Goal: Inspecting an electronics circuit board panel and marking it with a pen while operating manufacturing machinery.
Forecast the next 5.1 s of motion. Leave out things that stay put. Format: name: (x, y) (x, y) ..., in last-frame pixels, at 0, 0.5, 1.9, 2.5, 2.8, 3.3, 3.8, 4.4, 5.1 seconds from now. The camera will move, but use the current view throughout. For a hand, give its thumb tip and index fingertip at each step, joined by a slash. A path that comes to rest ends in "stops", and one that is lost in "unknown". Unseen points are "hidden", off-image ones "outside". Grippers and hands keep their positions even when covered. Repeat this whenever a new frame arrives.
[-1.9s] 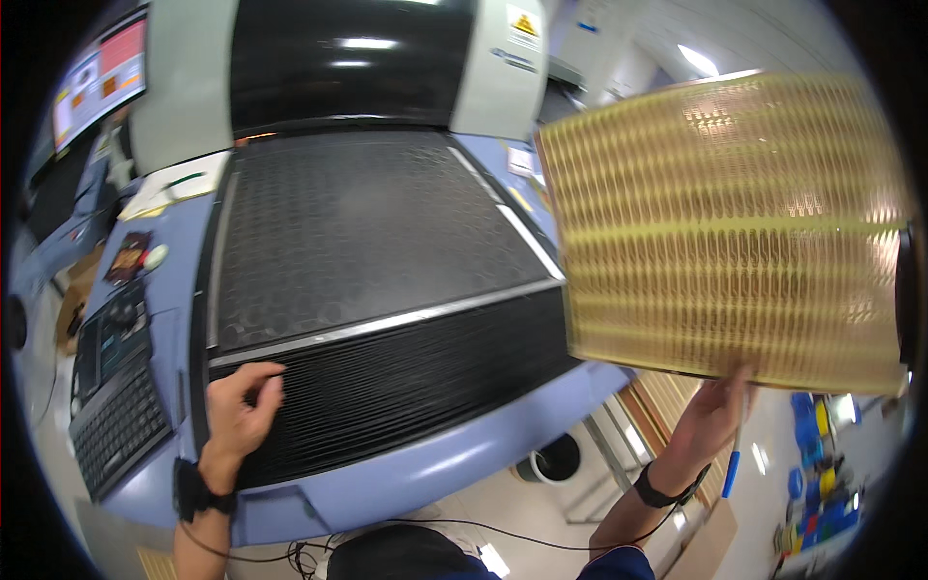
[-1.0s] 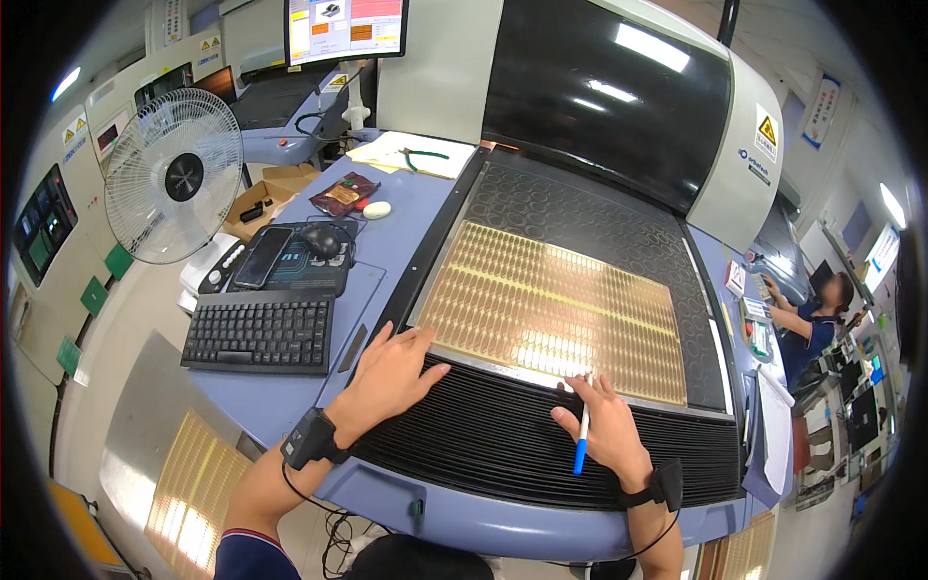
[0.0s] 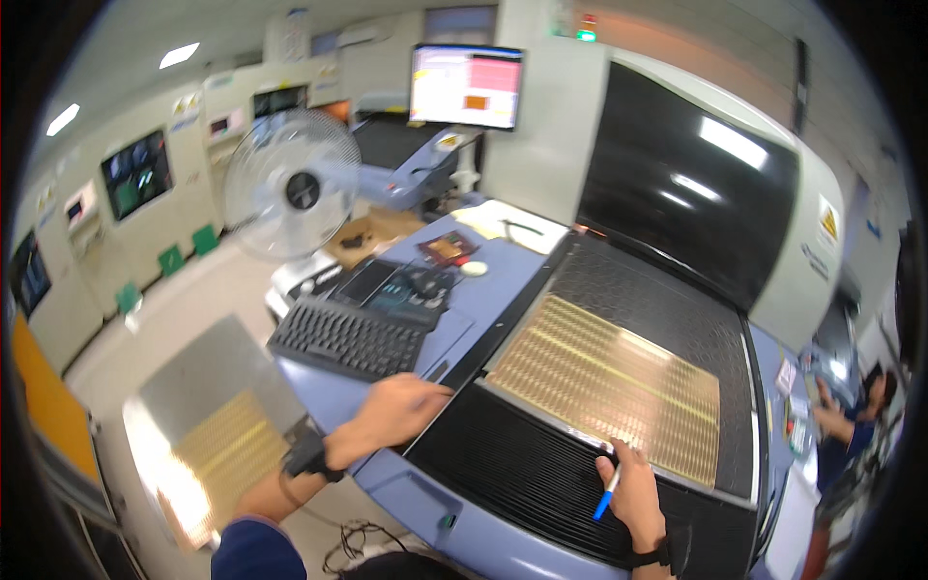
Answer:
white pen with blue cap: (610, 487) (585, 506) (544, 506) (504, 500) (501, 503) (514, 525) (512, 519) (593, 492) (582, 508)
left hand: (441, 405)/(444, 395) (555, 508)/(538, 500) outside outside outside outside outside (542, 528)/(533, 532) (547, 471)/(543, 471)
right hand: (601, 459)/(613, 444) (569, 464)/(568, 462) (505, 527)/(520, 497) (438, 520)/(461, 500) (452, 518)/(472, 505) (462, 547)/(465, 522) (454, 538)/(469, 510) (560, 465)/(568, 446) (556, 481)/(560, 470)

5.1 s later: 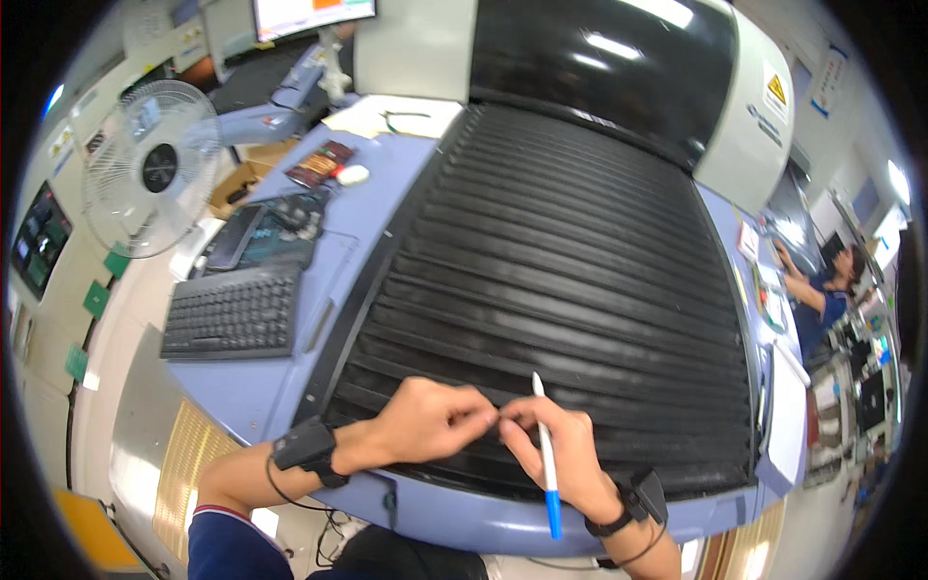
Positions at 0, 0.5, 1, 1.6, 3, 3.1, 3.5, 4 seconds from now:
gold circuit board panel: hidden hidden hidden (559, 119) (716, 155) (655, 192) (545, 272) (543, 277)
white pen with blue cap: (547, 455) (551, 439) (559, 436) (620, 419) (787, 321) (767, 346) (626, 373) (602, 388)
left hand: (493, 416)/(488, 414) (501, 417)/(501, 409) (497, 422)/(495, 409) (446, 329)/(442, 321) (472, 358)/(473, 290) (484, 372)/(487, 301) (453, 342)/(431, 295) (436, 350)/(416, 306)
right hand: (506, 427)/(508, 412) (511, 413)/(517, 403) (519, 406)/(525, 399) (599, 398)/(592, 391) (773, 253)/(751, 234) (736, 277)/(715, 257) (615, 351)/(617, 328) (587, 371)/(601, 351)

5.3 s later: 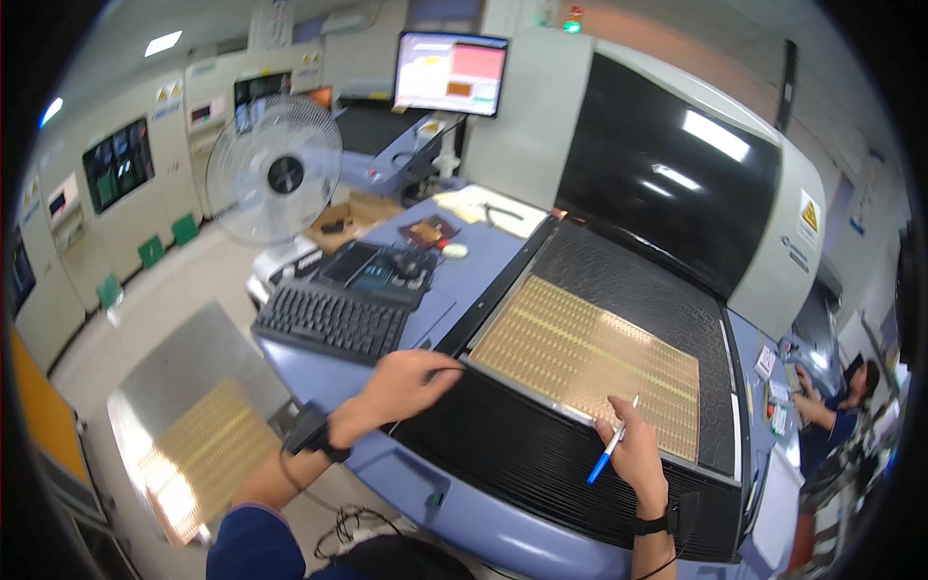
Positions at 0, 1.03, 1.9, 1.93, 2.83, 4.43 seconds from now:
white pen with blue cap: (612, 442) (581, 466) (588, 453) (588, 452) (563, 471) (525, 449)
left hand: (453, 376)/(455, 367) (553, 432)/(554, 424) (554, 432)/(552, 425) (553, 432)/(552, 425) (545, 440)/(549, 428) (508, 415)/(512, 409)
right hand: (598, 426)/(609, 407) (566, 433)/(570, 421) (568, 435)/(571, 426) (568, 435)/(570, 426) (554, 445)/(553, 436) (527, 432)/(529, 427)

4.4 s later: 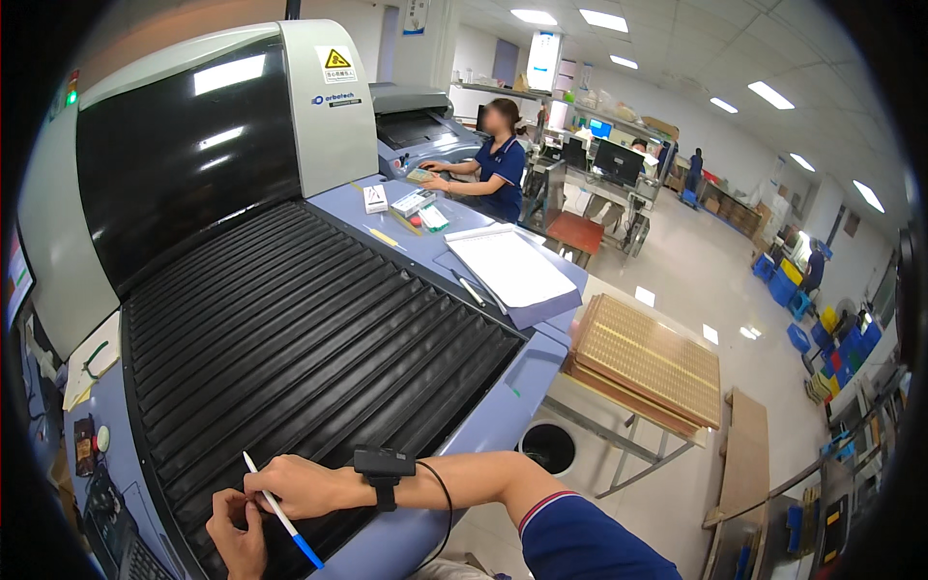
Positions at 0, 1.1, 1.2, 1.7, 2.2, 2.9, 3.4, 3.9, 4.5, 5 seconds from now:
gold circuit board panel: hidden hidden hidden hidden (129, 307) (129, 307) (228, 380) (245, 543) (252, 553) (254, 552)
white pen with blue cap: (281, 512) (313, 500) (312, 501) (308, 483) (301, 462) (302, 436) (284, 425) (438, 444) (414, 454) (417, 444)
left hand: (246, 504)/(241, 499) (272, 501)/(261, 493) (275, 499)/(262, 492) (247, 484)/(239, 484) (214, 478)/(205, 481) (200, 489)/(154, 469) (161, 500)/(137, 482) outside outside outside
right hand: (263, 502)/(259, 497) (280, 499)/(270, 492) (282, 497)/(272, 490) (275, 473)/(267, 468) (279, 451)/(262, 443) (283, 425)/(269, 413) (259, 421)/(262, 398) (390, 458)/(375, 460) (375, 484)/(377, 482) (382, 479)/(386, 477)

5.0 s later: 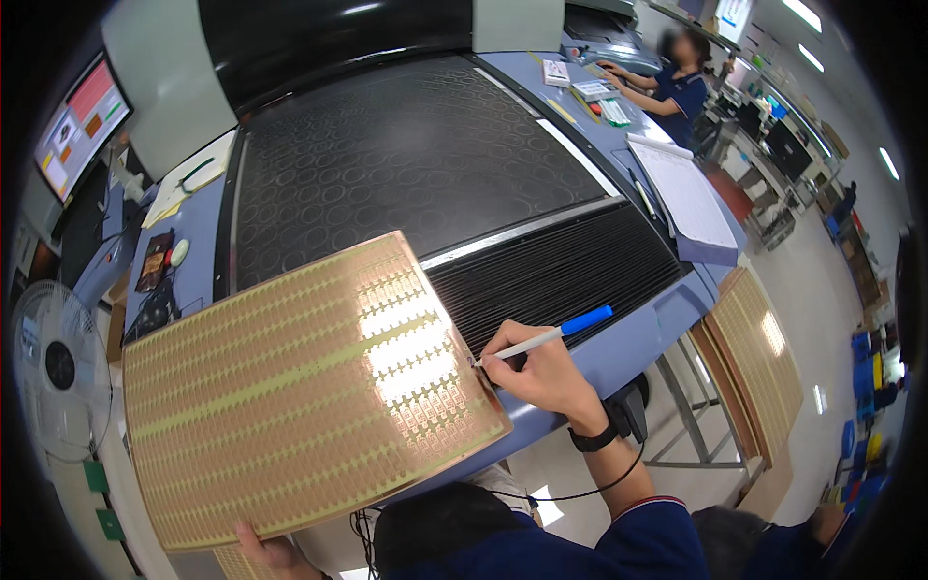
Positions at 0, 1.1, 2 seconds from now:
gold circuit board panel: (304, 394) outside outside
white pen with blue cap: (544, 336) (577, 317) (669, 326)
left hand: (233, 522)/(226, 493) outside outside
right hand: (490, 361)/(494, 360) (537, 317)/(535, 317) (674, 324)/(669, 316)

